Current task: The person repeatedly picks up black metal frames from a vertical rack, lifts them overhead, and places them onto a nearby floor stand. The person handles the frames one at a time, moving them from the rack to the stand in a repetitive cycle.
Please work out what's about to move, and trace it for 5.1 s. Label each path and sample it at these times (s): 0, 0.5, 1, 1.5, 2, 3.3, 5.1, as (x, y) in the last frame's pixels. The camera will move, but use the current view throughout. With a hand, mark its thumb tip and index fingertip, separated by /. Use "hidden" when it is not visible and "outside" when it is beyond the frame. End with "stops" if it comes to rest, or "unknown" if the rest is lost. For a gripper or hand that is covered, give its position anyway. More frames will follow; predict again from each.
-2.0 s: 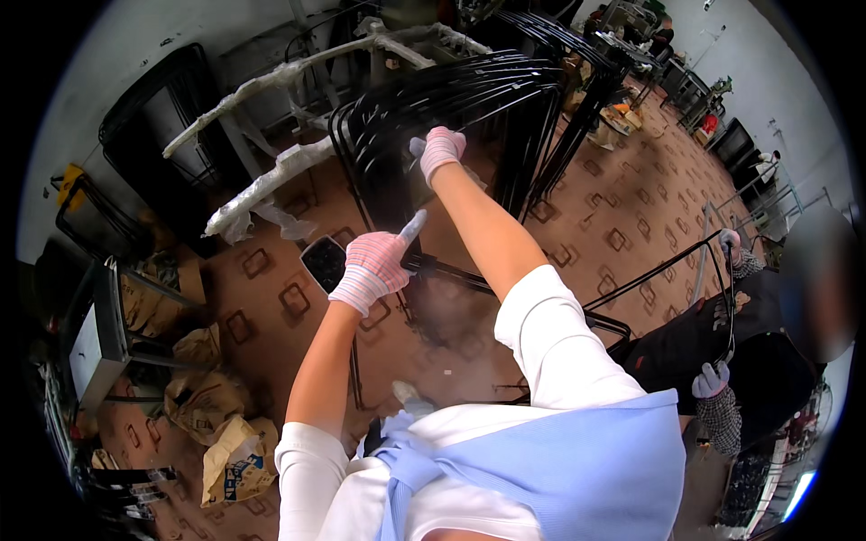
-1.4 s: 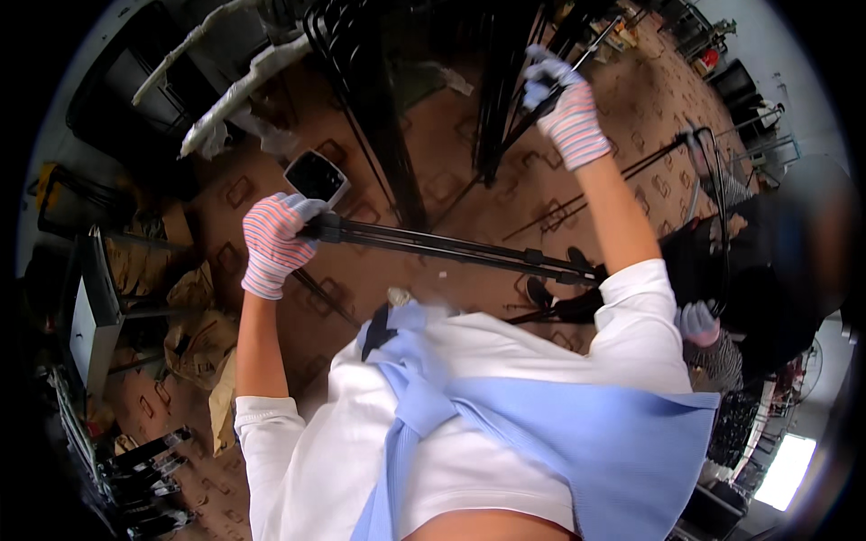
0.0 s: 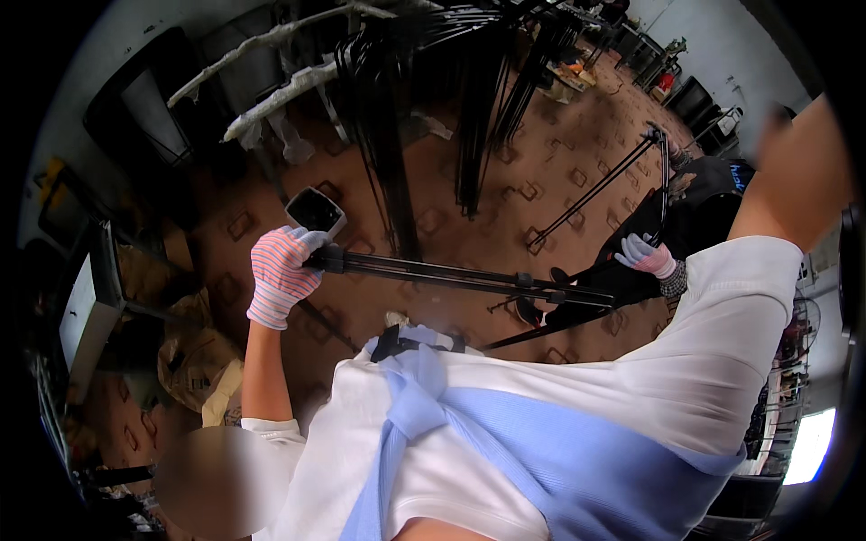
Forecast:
bundle of black U-shaped metal frames: (457, 277) (535, 247) (577, 294) (545, 279) (527, 272) (432, 313) (407, 350)
black U-shaped metal frame: hidden hidden hidden (568, 95) (528, 115) (371, 21) (404, 331)
left hand: (321, 253)/(325, 243) (397, 193)/(425, 152) (501, 114)/(489, 56) (503, 150)/(518, 121) (434, 202)/(422, 172) (233, 356)/(223, 339) (199, 311)/(204, 291)

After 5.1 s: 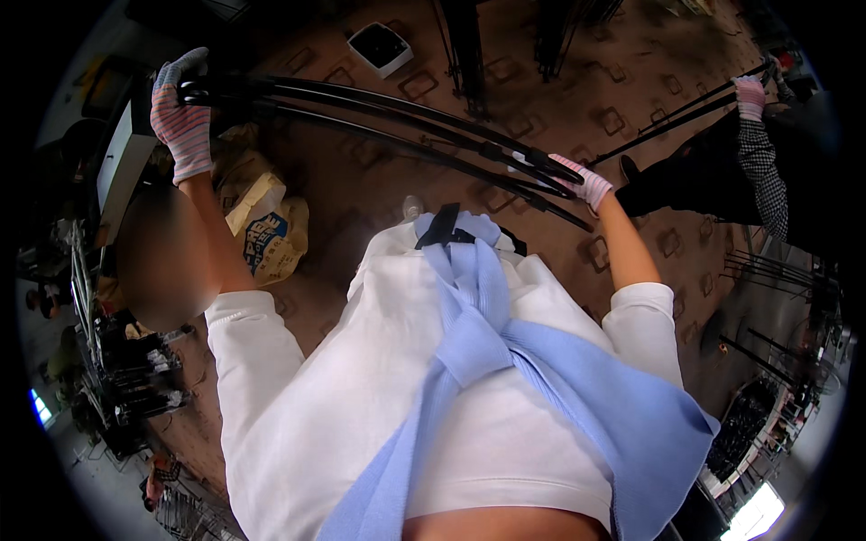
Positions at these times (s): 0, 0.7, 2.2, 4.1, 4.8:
bundle of black U-shaped metal frames: (406, 127) (358, 165) (514, 139) (503, 148) (500, 95)
black U-shaped metal frame: (406, 105) (361, 151) (518, 128) (494, 35) outside
left hand: (191, 71)/(198, 53) (166, 51)/(173, 40) (353, 81)/(349, 59) (288, 28)/(291, 17) (276, 21)/(280, 12)
right hand: (547, 173)/(533, 159) (479, 260)/(473, 249) (724, 287)/(705, 267) (571, 260)/(581, 244) (567, 204)/(581, 212)

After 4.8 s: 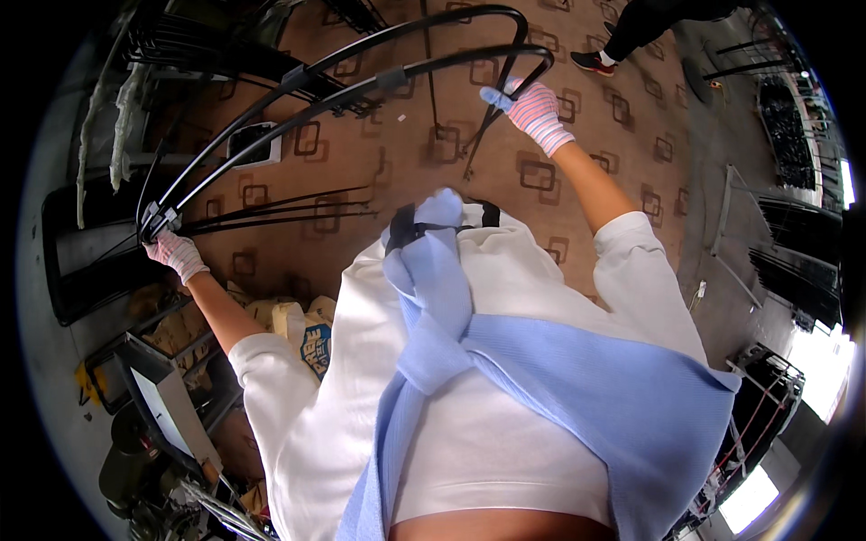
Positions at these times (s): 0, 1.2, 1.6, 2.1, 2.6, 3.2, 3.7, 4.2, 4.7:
bundle of black U-shaped metal frames: (345, 81) (318, 114) (283, 117) (308, 133) (321, 97) (289, 107) (321, 93) (318, 78) (437, 10)
black U-shaped metal frame: (203, 81) (284, 61) (275, 107) (273, 100) (290, 71) (281, 98) (315, 84) (311, 67) outside
left hand: (155, 213)/(151, 205) (184, 257)/(185, 249) (184, 252)/(186, 251) (179, 252)/(176, 245) (180, 247)/(172, 237) (182, 241)/(170, 221) (186, 243)/(166, 212) (167, 225)/(167, 215) (199, 122)/(194, 104)
right hand: (482, 95)/(501, 90) (504, 24)/outside (494, 4)/outside outside outside (500, 16)/outside (536, 4)/outside outside (667, 38)/(667, 27)

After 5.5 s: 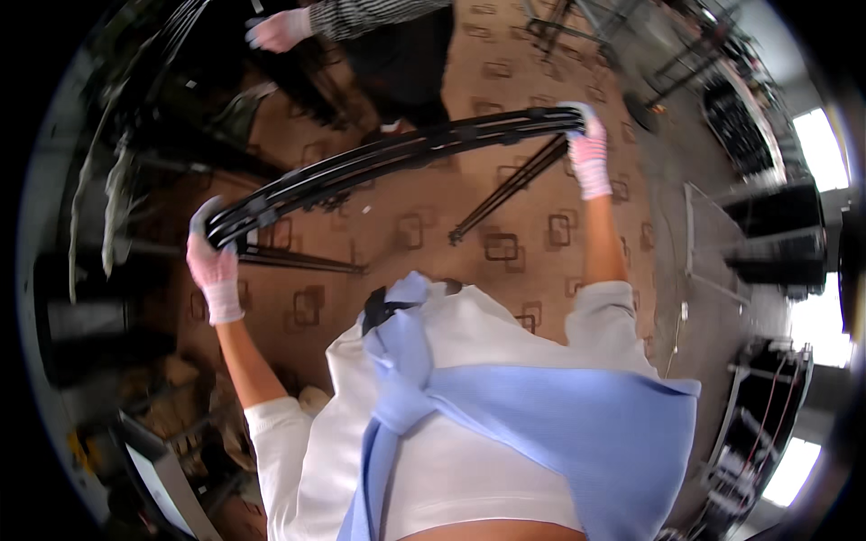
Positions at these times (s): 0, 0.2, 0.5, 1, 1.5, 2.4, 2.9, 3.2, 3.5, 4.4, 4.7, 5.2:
bundle of black U-shaped metal frames: (392, 157) (401, 150) (378, 157) (372, 156) (390, 147) (430, 146) (459, 108) (457, 99) (454, 97) (440, 111) stops
black U-shaped metal frame: (390, 146) (398, 140) (376, 148) (368, 146) (386, 138) (429, 135) (461, 98) (458, 91) (455, 89) (441, 104) stops
left hand: (229, 229)/(218, 200) (218, 229)/(203, 204) (226, 224)/(210, 202) (232, 227)/(220, 215) (219, 224)/(205, 209) (237, 202)/(223, 187) (283, 122)/(282, 115) (285, 116)/(286, 107) (279, 115)/(286, 107) (282, 130)/(285, 130) (281, 131)/(284, 126) (282, 139)/(287, 131)
right hand: (570, 125)/(564, 108) (565, 122)/(559, 103) (569, 122)/(563, 100) (570, 120)/(561, 98) (545, 125)/(551, 116) (594, 146)/(592, 155) (613, 153)/(610, 161) (604, 148)/(599, 152) (598, 145)/(591, 150) (572, 148)/(566, 162) (571, 151)/(571, 165) (583, 148)/(573, 158)

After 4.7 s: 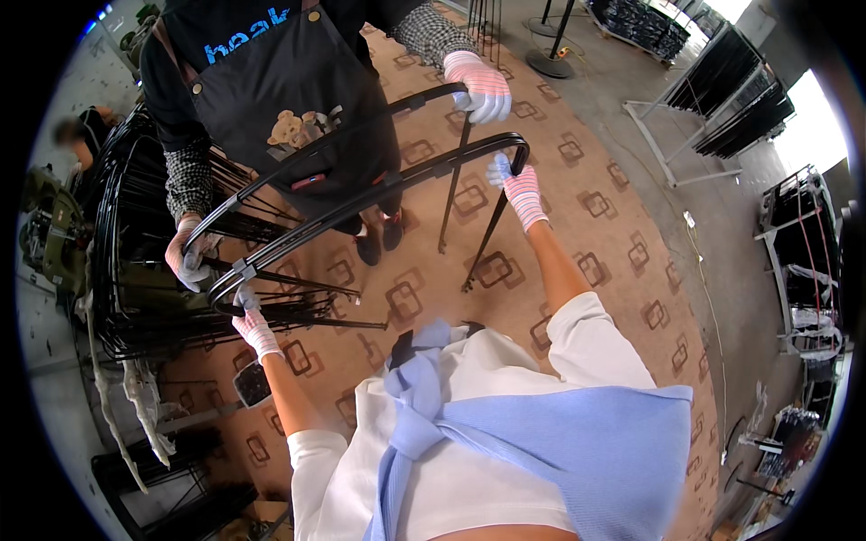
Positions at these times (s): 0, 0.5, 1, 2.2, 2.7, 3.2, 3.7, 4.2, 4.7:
bundle of black U-shaped metal frames: (365, 200) (360, 201) (353, 206) (348, 204) (345, 191) (340, 178) (333, 181) (350, 189) (360, 225)
black U-shaped metal frame: (363, 193) (357, 195) (351, 201) (345, 198) (341, 183) (335, 170) (330, 175) (347, 182) (356, 217)
left hand: (241, 294)/(241, 288) (246, 300)/(247, 290) (251, 296)/(252, 289) (243, 305)/(245, 298) (253, 285)/(259, 288) (256, 287)/(248, 292) (234, 275)/(221, 275) (242, 278)/(232, 276) (233, 300)/(225, 298)
right hand: (496, 163)/(504, 173) (501, 159)/(498, 172) (500, 154)/(497, 164) (494, 169)/(503, 169) (501, 158)/(504, 159) (486, 158)/(495, 137) (478, 128)/(477, 127) (492, 143)/(493, 143) (494, 175)/(500, 164)

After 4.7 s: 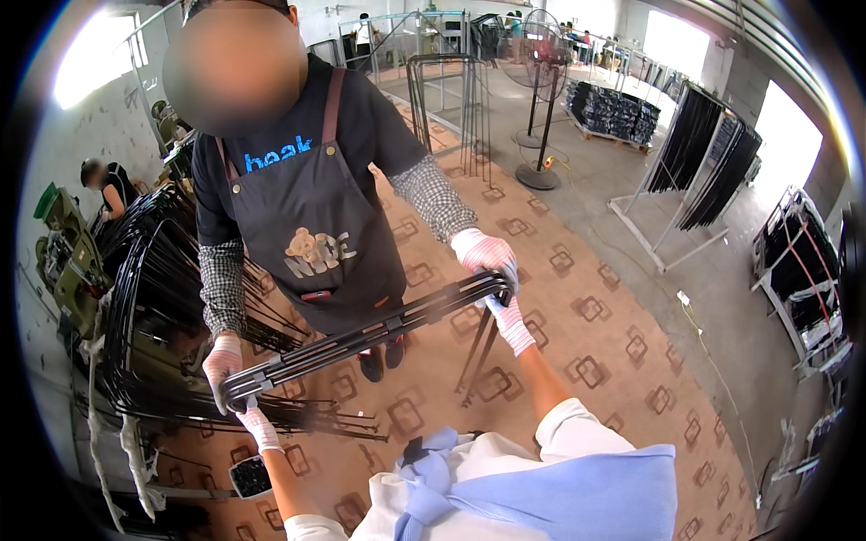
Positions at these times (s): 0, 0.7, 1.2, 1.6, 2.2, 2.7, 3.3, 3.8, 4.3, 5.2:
bundle of black U-shaped metal frames: (365, 338) (363, 328) (358, 340) (373, 347) (382, 357) (385, 379) (415, 313) (546, 162) (522, 96) (472, 67)
black U-shaped metal frame: (363, 331) (360, 321) (355, 332) (368, 339) (377, 348) (381, 369) (413, 299) (545, 152) (522, 91) (471, 64)
left hand: (245, 389)/(237, 386) (250, 388)/(251, 390) (259, 402)/(257, 399) (265, 403)/(256, 397) (266, 422)/(251, 412) (256, 425)/(248, 419) (206, 340)/(196, 317) (407, 131)/(406, 96) (436, 87)/(435, 59) (410, 73)/(412, 67)
right hand: (484, 293)/(489, 283) (474, 303)/(474, 306) (479, 319)/(478, 316) (504, 316)/(506, 301) (518, 337)/(511, 312) (500, 330)/(503, 320) (616, 251)/(614, 246) (680, 195)/(681, 187) (620, 125)/(622, 105) (528, 67)/(527, 66)

